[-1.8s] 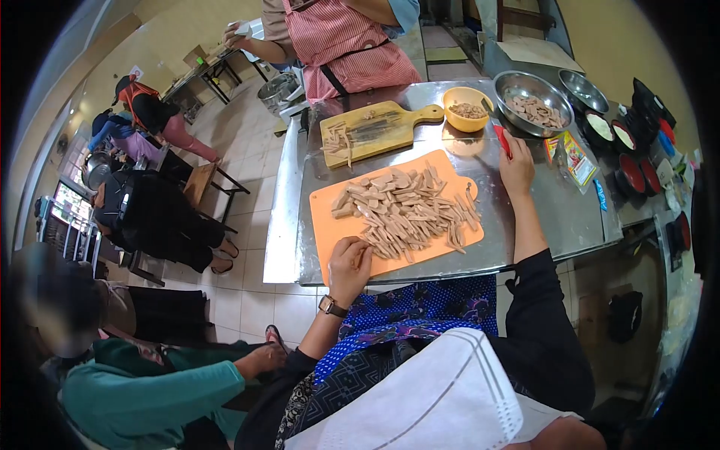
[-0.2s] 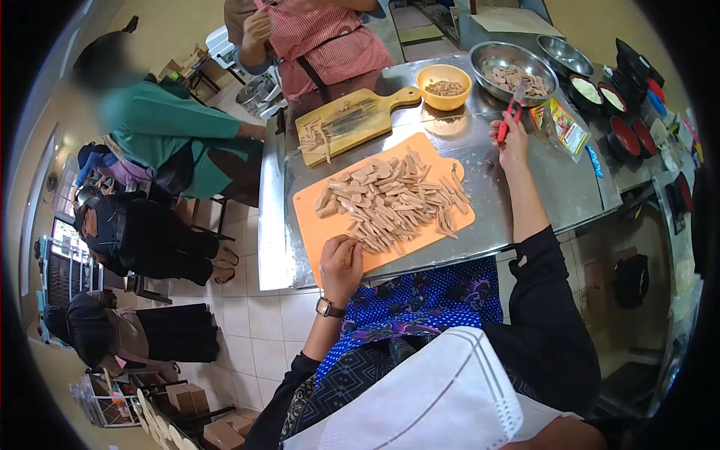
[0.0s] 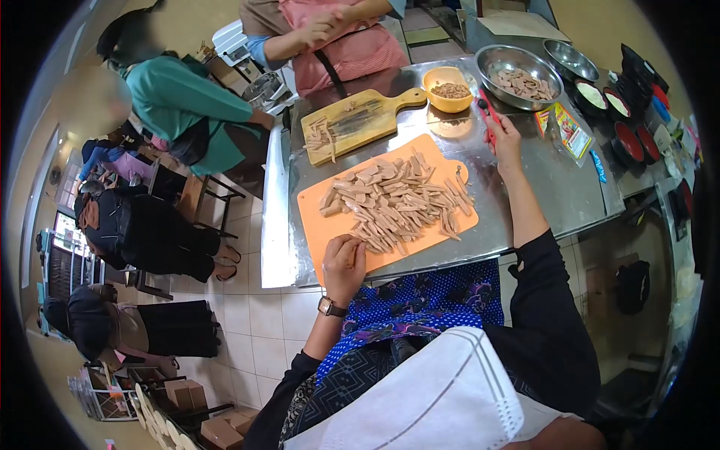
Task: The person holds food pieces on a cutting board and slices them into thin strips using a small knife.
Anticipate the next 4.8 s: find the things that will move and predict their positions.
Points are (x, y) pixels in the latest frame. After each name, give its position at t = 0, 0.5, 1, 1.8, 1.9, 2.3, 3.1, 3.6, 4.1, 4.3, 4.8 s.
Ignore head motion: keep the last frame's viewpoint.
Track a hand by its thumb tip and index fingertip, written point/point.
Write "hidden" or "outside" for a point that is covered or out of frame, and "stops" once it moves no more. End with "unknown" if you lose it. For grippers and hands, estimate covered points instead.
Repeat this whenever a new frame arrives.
small red-handled knife: (488, 112) (498, 111) (508, 107) (521, 119) (521, 118) (518, 117) (530, 114) (379, 266) (375, 252) (370, 259) (377, 268)
beige food slice: hidden hidden hidden hidden hidden hidden hidden (323, 216) (327, 209) (329, 207) (338, 244)
right hand: (487, 117)/(485, 114) (500, 118)/(498, 115) (505, 119)/(506, 116) (507, 120)/(512, 123) (507, 120)/(513, 122) (504, 121)/(509, 120) (529, 104)/(529, 105) (406, 286)/(383, 263) (397, 264)/(377, 246) (391, 273)/(371, 253) (392, 284)/(378, 260)

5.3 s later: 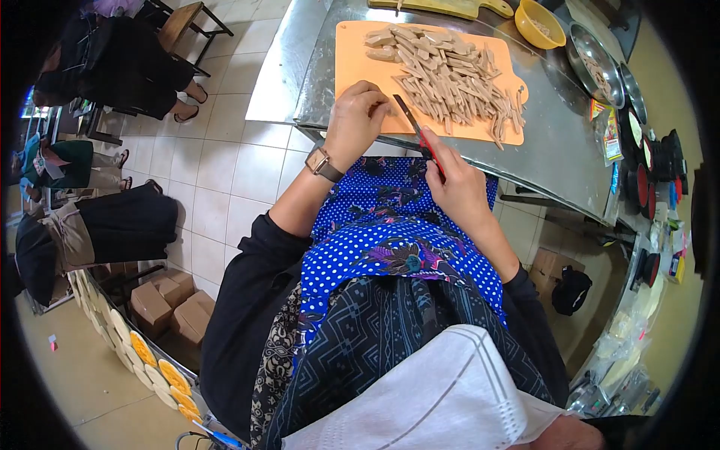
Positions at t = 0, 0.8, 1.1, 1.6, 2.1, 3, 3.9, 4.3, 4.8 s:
small red-handled knife: (421, 135) (426, 145) (410, 124) (421, 136) (418, 138) (414, 130) (411, 128) (404, 125) (410, 133)
beige food slice: (381, 55) (381, 55) (381, 55) (381, 55) (381, 55) (371, 87) (386, 110) stops
left hand: (385, 108)/(386, 103) (385, 108)/(383, 103) (385, 108)/(383, 101) (385, 110)/(383, 105) (383, 111)/(382, 105) (376, 87)/(370, 77) (384, 112)/(388, 104) (384, 108)/(385, 102) (382, 109)/(381, 103)
right hand: (432, 165)/(426, 128) (443, 180)/(430, 142) (426, 153)/(410, 117) (438, 169)/(426, 130) (434, 169)/(420, 133) (428, 161)/(419, 123) (424, 159)/(414, 120) (418, 155)/(406, 117) (421, 165)/(414, 124)

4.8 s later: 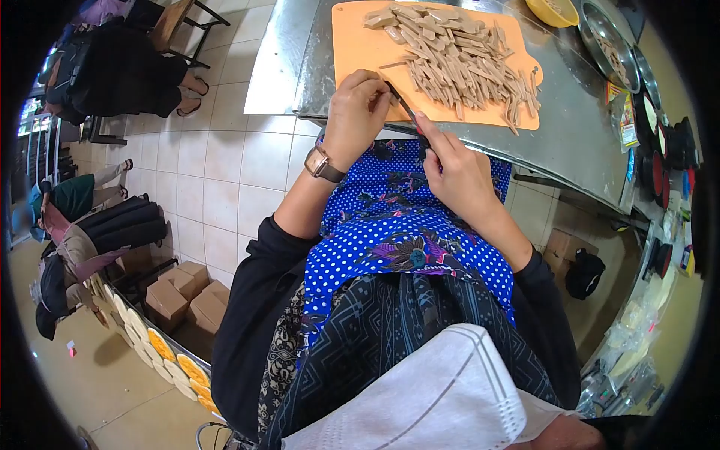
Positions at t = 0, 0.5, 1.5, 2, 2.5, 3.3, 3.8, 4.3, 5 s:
small red-handled knife: (416, 121) (427, 129) (416, 125) (429, 102) (420, 116) (419, 121) (431, 132) (411, 117) (411, 104)
beige food slice: (389, 98) (389, 99) (389, 79) hidden hidden hidden hidden hidden hidden
beige food slice: (395, 35) (395, 35) (395, 35) (387, 25) (396, 100) (393, 100) (392, 100) (395, 100) hidden
thick beige food piece: hidden hidden hidden hidden hidden (394, 35) (394, 35) (394, 35) (407, 16)
left hand: (385, 96)/(384, 89) (385, 95)/(384, 89) (374, 58)/(379, 47) (376, 35)/(381, 27) (393, 99)/(394, 92) (390, 98)/(390, 93) (388, 98)/(388, 92) (389, 97)/(388, 91) (398, 19)/(411, 8)
right hand: (430, 155)/(420, 112) (441, 162)/(433, 120) (435, 157)/(424, 116) (444, 135)/(436, 97) (433, 148)/(426, 108) (433, 156)/(426, 113) (442, 169)/(436, 127) (425, 155)/(414, 112) (426, 136)/(416, 98)

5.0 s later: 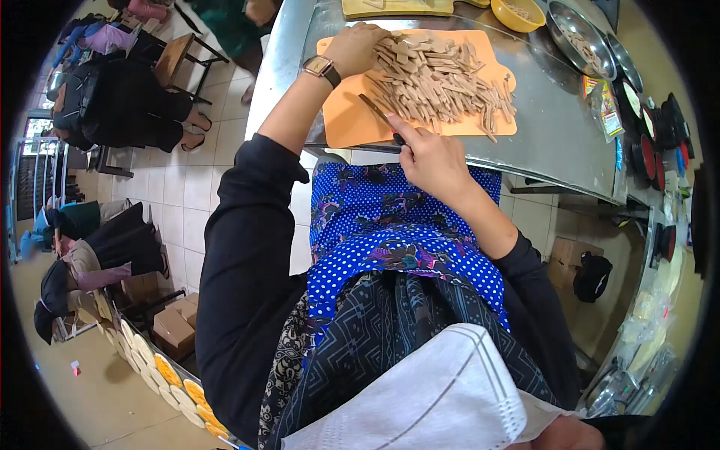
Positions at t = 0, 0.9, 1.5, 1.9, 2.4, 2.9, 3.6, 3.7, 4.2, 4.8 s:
small red-handled knife: (390, 124) (403, 121) (402, 127) (394, 137) (393, 140) (388, 136) (392, 139) (386, 134) (382, 133) (396, 138)
thick beige food piece: (382, 45) (360, 106) (365, 109) (364, 115) stops
left hand: (375, 49)/(386, 37) (364, 124)/(359, 92) (356, 120)/(355, 103) (362, 123)/(362, 113) (362, 113)/(361, 108) stops
right hand: (407, 152)/(394, 118) (419, 145)/(406, 107) (417, 153)/(402, 118) (412, 170)/(396, 132) (411, 170)/(395, 134) (401, 162)/(386, 125) (406, 171)/(397, 131) (402, 164)/(388, 128) (397, 162)/(384, 126) (412, 171)/(399, 134)

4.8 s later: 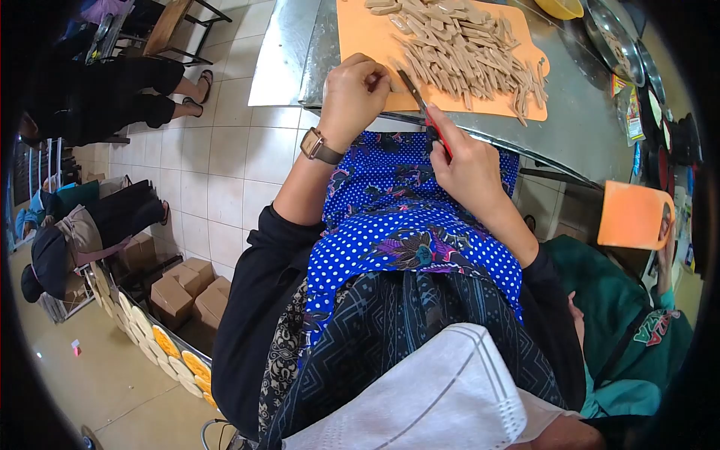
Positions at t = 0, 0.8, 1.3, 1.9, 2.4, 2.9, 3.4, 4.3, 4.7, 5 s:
small red-handled knife: (425, 110) (410, 103) (408, 102) (405, 103) (411, 110) (426, 125) (446, 96) (416, 104) (431, 93) (426, 93)
long beige food slice: hidden hidden hidden hidden hidden hidden hidden (358, 20) (393, 83) (393, 79)
left hand: (386, 78)/(385, 74) (386, 78)/(383, 76) (384, 77)/(383, 74) (385, 96)/(384, 92) (388, 95)/(387, 91) (389, 85)/(386, 79) (399, 44)/(401, 41) (349, 17)/(362, 16) (377, 78)/(393, 77) (363, 49)/(385, 43)
right hand: (440, 148)/(429, 106) (424, 135)/(415, 93) (420, 130)/(410, 89) (416, 129)/(403, 86) (421, 136)/(410, 95) (449, 157)/(437, 119) (460, 128)/(454, 87) (435, 135)/(416, 94) (444, 121)/(434, 83) (441, 125)/(429, 88)

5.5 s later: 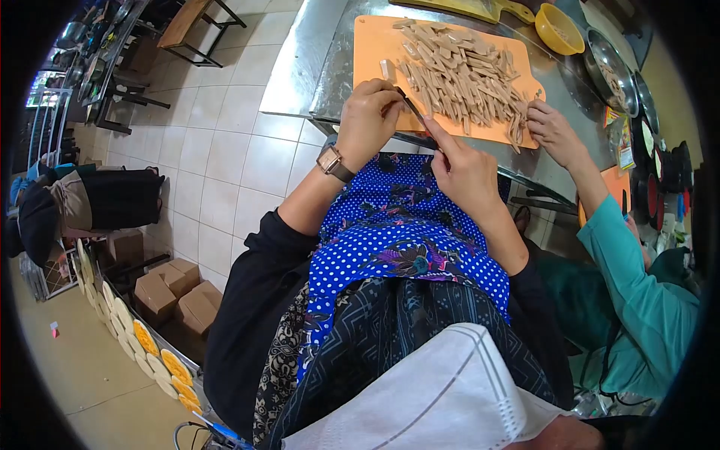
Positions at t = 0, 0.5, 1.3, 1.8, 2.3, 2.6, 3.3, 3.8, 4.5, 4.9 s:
small red-handled knife: (425, 124) (429, 128) (439, 142) (428, 131) (416, 129) (443, 118) (428, 123) (431, 130) (429, 130) (443, 146)
short beige food slice: (387, 70) (387, 70) (387, 70) (387, 70) (389, 72) (393, 88) (406, 104) stops
left hand: (397, 104)/(398, 97) (398, 104)/(397, 100) (396, 104)/(395, 98) (397, 105)/(396, 101) (390, 76)/(396, 64) (396, 88)/(395, 78) (404, 105)/(405, 99) stops
right hand: (440, 155)/(428, 117) (448, 156)/(432, 120) (454, 171)/(441, 134) (441, 157)/(427, 121) (431, 158)/(420, 122) (453, 141)/(445, 106) (440, 153)/(431, 115) (444, 159)/(434, 121) (445, 160)/(434, 122) (455, 176)/(446, 139)

